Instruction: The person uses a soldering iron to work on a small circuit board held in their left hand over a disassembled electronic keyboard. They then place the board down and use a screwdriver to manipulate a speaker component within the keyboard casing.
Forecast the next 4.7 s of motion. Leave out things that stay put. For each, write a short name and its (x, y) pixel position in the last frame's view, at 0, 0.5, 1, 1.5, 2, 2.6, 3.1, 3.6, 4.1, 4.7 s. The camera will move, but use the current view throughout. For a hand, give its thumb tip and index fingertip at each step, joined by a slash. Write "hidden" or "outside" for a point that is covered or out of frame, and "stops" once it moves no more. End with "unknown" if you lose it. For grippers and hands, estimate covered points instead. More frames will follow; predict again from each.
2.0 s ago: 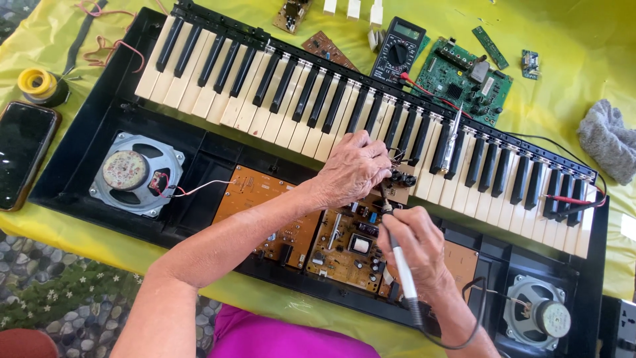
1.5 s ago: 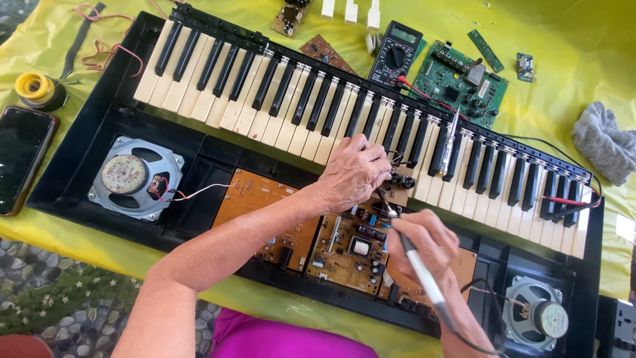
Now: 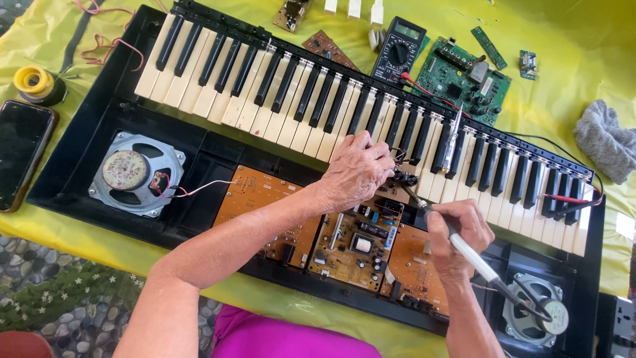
soldering iron with white handle: (467, 252) (476, 245) (476, 253) (473, 250) (469, 253) (467, 253) (465, 251) (468, 260) (449, 248) (462, 248)
left hand: (395, 170)/(385, 171) (395, 170)/(386, 171) (395, 170)/(387, 171) (396, 169)/(388, 171) (396, 169)/(388, 171) (396, 169)/(391, 170) (395, 168)/(388, 171) (380, 199)/(394, 161) (360, 192)/(377, 147) (359, 193)/(376, 148)
right hand: (435, 210)/(437, 214) (445, 208)/(443, 210) (445, 210)/(445, 214) (441, 214)/(441, 218) (438, 215)/(436, 218) (436, 216)/(437, 218) (434, 211)/(435, 216) (437, 220)/(438, 223) (420, 211)/(421, 212) (432, 207)/(429, 213)

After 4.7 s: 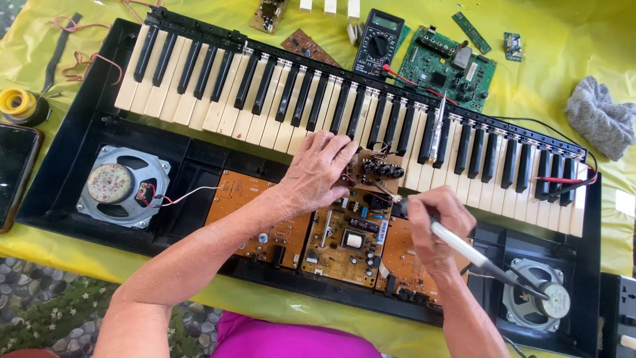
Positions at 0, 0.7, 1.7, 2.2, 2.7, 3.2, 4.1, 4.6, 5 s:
soldering iron with white handle: (448, 238) outside (611, 320) (583, 303) hidden hidden hidden hidden hidden
small brown circuit board with a row of black jacks: (374, 172) (366, 168) (366, 168) (366, 168) (366, 168) (370, 175) (390, 154) stops
left hand: (345, 189)/(357, 143) (373, 217)/(376, 192) (325, 264)/(324, 245) (324, 273)/(321, 255) (342, 322)/(348, 298) (353, 205)/(360, 167) (376, 133)/(371, 136) (380, 134)/(379, 128) (378, 132)/(384, 122)
right hand: (417, 198)/(414, 205) (610, 333)/outside (623, 335)/(603, 321) (574, 310)/(572, 307) (548, 268)/(547, 257) (398, 162)/(399, 138) (383, 134)/(383, 132) (385, 124)/(389, 127) (383, 118)/(388, 122)

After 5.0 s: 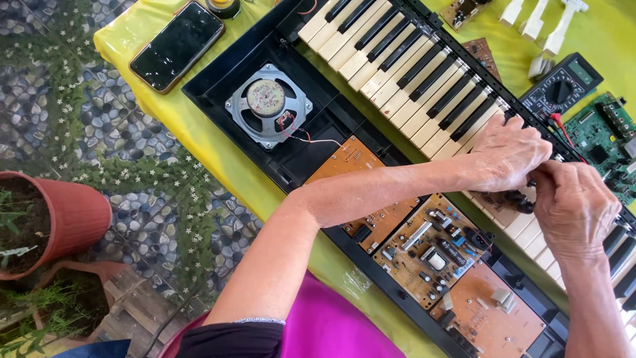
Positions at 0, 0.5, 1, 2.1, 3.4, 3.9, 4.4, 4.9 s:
small brown circuit board with a row of black jacks: (507, 201) (509, 202) (510, 203) (488, 192) (496, 190) (496, 195) (503, 197) (537, 123)
left hand: (523, 172)/(534, 165) (536, 193)/(547, 167) (536, 169)/(543, 172) (516, 159)/(523, 169) (507, 189)/(529, 162) (474, 206)/(539, 158) (473, 190)/(532, 169) (516, 140)/(576, 82)
right hand: (542, 161)/(545, 167) (543, 168)/(543, 169) (536, 178)/(536, 172) (531, 174)/(532, 171) (562, 180)/(561, 175) (509, 206)/(533, 178) (549, 232)/(562, 215) (585, 295)/(597, 277)

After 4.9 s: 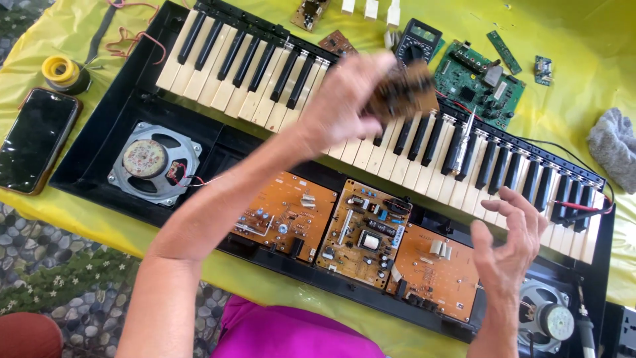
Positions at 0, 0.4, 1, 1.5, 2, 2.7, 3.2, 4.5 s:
small brown circuit board with a row of black jacks: (399, 93) outside (371, 102) stops
long flat brown circuit board: (338, 45) (338, 45) (338, 45) (338, 45) (338, 45) (353, 54) (349, 49) (348, 45)
small narrow circuit board with black connector: (309, 13) (309, 13) (309, 13) (309, 13) (309, 13) (309, 13) (309, 13) outside
left hand: (379, 118)/(394, 58) (351, 28)/outside (348, 113)/(376, 78) (363, 33)/(378, 21) (337, 48)/(343, 43) (342, 56)/(344, 47) (342, 45)/(348, 39) (314, 17)/(312, 22)
right hand: (484, 225)/(487, 205) (482, 213)/(483, 212) (475, 212)/(477, 208) (478, 212)/(479, 209) (472, 215)/(472, 211) (474, 216)/(474, 209) (463, 214)/(463, 209) (453, 218)/(445, 210)

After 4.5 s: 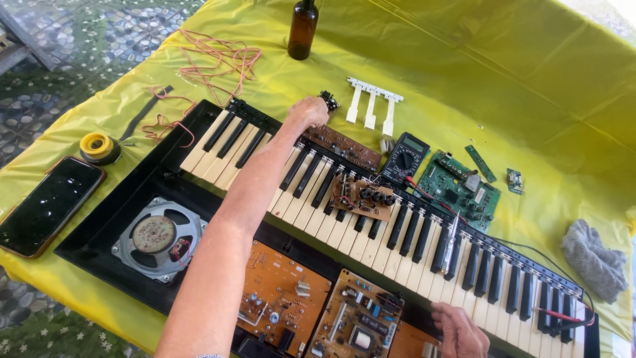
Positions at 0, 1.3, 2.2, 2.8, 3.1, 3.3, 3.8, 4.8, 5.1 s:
small brown circuit board with a row of black jacks: (362, 197) (362, 197) (362, 197) (362, 197) (362, 197) (362, 197) (362, 197) (379, 187) (381, 126)
white plastic three-key piece: (372, 103) (372, 103) (372, 103) (372, 101) (370, 107) (366, 112) (364, 117) (379, 109) (379, 109)
left hand: (321, 119)/(319, 123) (320, 111)/(329, 98) (354, 122)/(353, 120) (348, 110)/(350, 109) (344, 120)/(346, 115) (340, 123)/(339, 119) (347, 134)/(338, 125) (363, 201)/(396, 164) (371, 151)/(389, 98)

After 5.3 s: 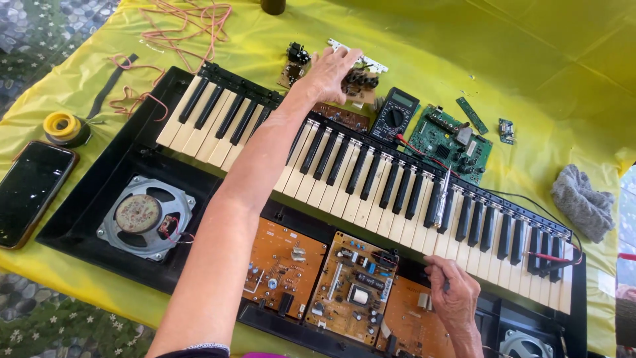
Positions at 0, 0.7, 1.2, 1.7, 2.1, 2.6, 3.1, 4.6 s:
small brown circuit board with a row of black jacks: (355, 83) (345, 101) (348, 92) (350, 88) (348, 98) (352, 99) (350, 97) (328, 125)
left hand: (343, 105)/(360, 53) (331, 109)/(353, 74) (330, 98)/(354, 66) (341, 104)/(350, 60) (329, 99)/(355, 68) (328, 101)/(356, 72) (325, 102)/(356, 64) (301, 337)/(305, 325)
right hand: (435, 264)/(427, 259) (431, 265)/(425, 258) (431, 266)/(425, 259) (431, 267)/(425, 259) (431, 266)/(425, 259) (431, 266)/(425, 259) (431, 267)/(424, 259) (437, 194)/(447, 194)

